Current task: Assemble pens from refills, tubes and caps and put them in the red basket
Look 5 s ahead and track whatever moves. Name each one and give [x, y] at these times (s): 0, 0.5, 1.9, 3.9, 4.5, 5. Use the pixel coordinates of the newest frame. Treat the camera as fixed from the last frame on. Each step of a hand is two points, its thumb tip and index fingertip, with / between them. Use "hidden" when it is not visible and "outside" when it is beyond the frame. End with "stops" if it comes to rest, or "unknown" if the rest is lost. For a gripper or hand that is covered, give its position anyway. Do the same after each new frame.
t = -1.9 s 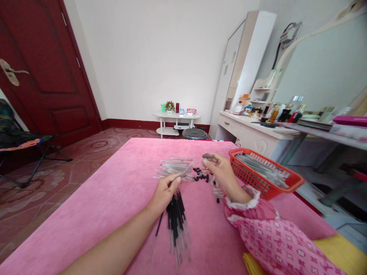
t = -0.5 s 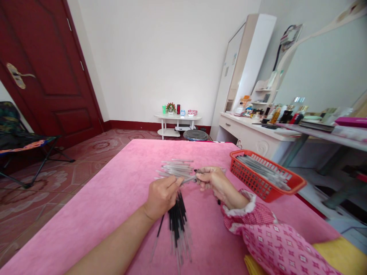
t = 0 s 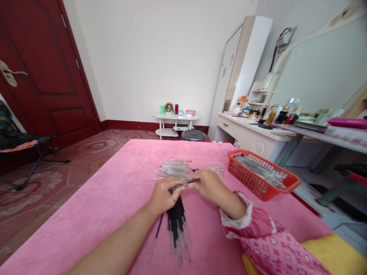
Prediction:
clear pen with black refill: [184, 185] [250, 156] hidden hidden hidden hidden
left hand: [183, 187]/[187, 185] [177, 179]/[183, 173] [217, 200]/[217, 202] outside outside [261, 225]/[258, 222]
right hand: [190, 186]/[187, 185] [249, 156]/[250, 158] unknown

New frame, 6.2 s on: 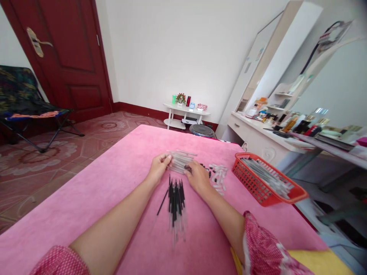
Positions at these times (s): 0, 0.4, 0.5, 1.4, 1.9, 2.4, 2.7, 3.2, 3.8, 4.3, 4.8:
clear pen tube: [177, 163] [181, 162] [179, 163] [164, 154] [170, 156] [180, 161] [183, 164] [179, 164] [180, 164] [182, 165] [182, 167]
black ink refill: [159, 210] [159, 210] [159, 210] [156, 218] [204, 154] [217, 148] [211, 152] hidden hidden hidden hidden
small black end plug: hidden hidden hidden hidden hidden hidden hidden hidden [207, 171] [205, 158] [204, 159]
left hand: [174, 156]/[174, 158] [183, 161]/[181, 168] [184, 161]/[184, 165] [168, 152]/[169, 154] [170, 154]/[171, 154] [185, 163]/[191, 162] [188, 167]/[192, 164] [185, 165]/[190, 163] [184, 167]/[188, 163] [184, 167]/[188, 162] [185, 169]/[189, 166]
right hand: [186, 172]/[185, 168] [191, 169]/[191, 169] [189, 171]/[189, 171] [158, 214]/[160, 217] [209, 153]/[210, 151] [224, 147]/[224, 145] [218, 148]/[217, 147] [205, 156]/[203, 155] [209, 175]/[206, 173] [205, 161]/[202, 158] [202, 160]/[202, 158]

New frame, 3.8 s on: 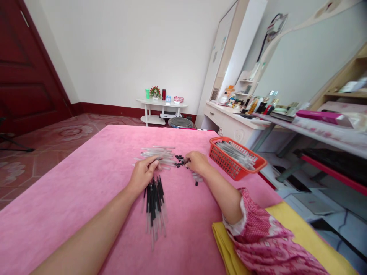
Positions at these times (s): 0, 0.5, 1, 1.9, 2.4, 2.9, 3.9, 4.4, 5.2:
clear pen tube: [154, 160] [156, 161] [157, 162] [160, 161] [159, 163] [159, 163] [158, 163] [157, 163] [140, 151]
small black end plug: [186, 161] [181, 149] [178, 150] [173, 154] [172, 157] hidden hidden hidden hidden
clear pen cap: hidden hidden hidden hidden hidden hidden hidden [191, 168] [175, 152]
left hand: [159, 162]/[164, 157] [159, 163]/[163, 157] [161, 164]/[165, 160] [161, 165]/[168, 159] [161, 165]/[166, 160] [161, 165]/[167, 160] [160, 165]/[166, 160] [160, 165]/[167, 160] [144, 150]/[145, 147]
right hand: [188, 165]/[185, 164] [181, 152]/[178, 149] [176, 152]/[176, 149] [174, 156]/[173, 155] [172, 156]/[174, 159] [173, 155]/[175, 160] [182, 158]/[185, 164] [197, 173]/[192, 172] [175, 152]/[177, 152]

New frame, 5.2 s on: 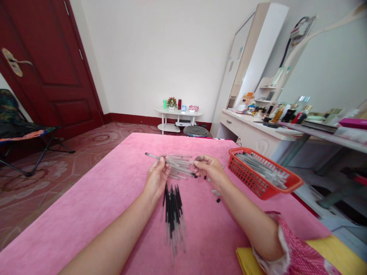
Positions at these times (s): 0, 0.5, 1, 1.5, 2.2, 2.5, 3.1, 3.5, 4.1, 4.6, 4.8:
clear pen tube: [161, 159] [165, 163] [171, 166] [171, 168] [174, 167] [178, 166] [266, 162] hidden hidden hidden hidden
clear pen cap: [194, 162] [191, 163] [190, 167] [190, 167] [188, 175] [188, 176] hidden hidden hidden hidden hidden
left hand: [164, 158]/[165, 155] [169, 162]/[168, 161] [176, 165]/[174, 164] [176, 166]/[174, 165] [180, 166]/[179, 165] [180, 168]/[181, 167] [166, 161]/[173, 164] [162, 160]/[169, 163] [167, 161]/[172, 166] [173, 164]/[174, 166] [170, 162]/[172, 164]
right hand: [194, 162]/[196, 162] [192, 164]/[195, 163] [190, 166]/[190, 165] [191, 167]/[190, 171] [188, 176]/[193, 181] [188, 177]/[187, 179] [271, 163]/[273, 164] [209, 165]/[207, 165] [189, 175]/[189, 175] [180, 180]/[183, 179] [175, 203]/[183, 201]

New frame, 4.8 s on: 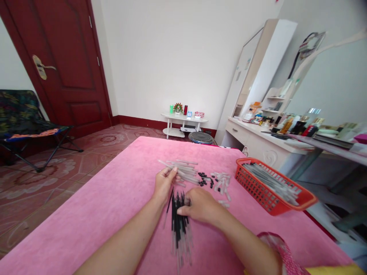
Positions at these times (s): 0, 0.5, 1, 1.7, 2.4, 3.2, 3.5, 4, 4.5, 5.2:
clear pen tube: [173, 168] [173, 167] [173, 168] [165, 167] [171, 168] [177, 174] [178, 172] [172, 169] [174, 170] [179, 173]
black ink refill: hidden hidden [185, 215] [191, 207] [194, 193] [202, 189] [193, 174] hidden hidden hidden
small black end plug: hidden hidden hidden hidden hidden hidden hidden hidden [207, 179] [196, 176]
left hand: [178, 169]/[179, 171] [178, 169]/[180, 171] [179, 170]/[180, 171] [169, 166]/[169, 167] [172, 166]/[174, 167] [183, 172]/[183, 173] [179, 172]/[179, 170] [170, 169]/[170, 167] [175, 169]/[174, 168] [186, 174]/[185, 172]
right hand: [181, 211]/[189, 210] [180, 217]/[188, 215] [180, 217]/[187, 211] [189, 200]/[187, 201] [191, 188]/[189, 190] [195, 183]/[197, 184] [199, 170]/[200, 175] [213, 186]/[208, 184] [208, 180]/[208, 180] [196, 178]/[195, 175]

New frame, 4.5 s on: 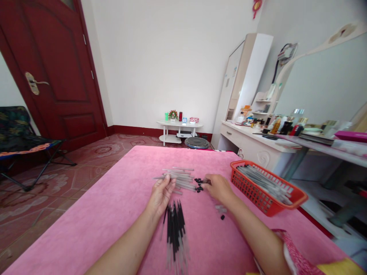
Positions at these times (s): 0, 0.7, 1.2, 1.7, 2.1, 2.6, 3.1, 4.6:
clear pen tube: [169, 178] [174, 181] stops
small black end plug: [202, 184] [190, 183] [191, 183] [190, 182] hidden hidden hidden hidden
left hand: [170, 177]/[169, 176] [180, 181]/[179, 180] stops
right hand: [204, 186]/[204, 186] [190, 185]/[189, 182] [191, 183]/[190, 185] [188, 183]/[190, 190] [189, 181]/[192, 192] [189, 180]/[191, 188] [189, 179]/[191, 189] [188, 182]/[192, 191]

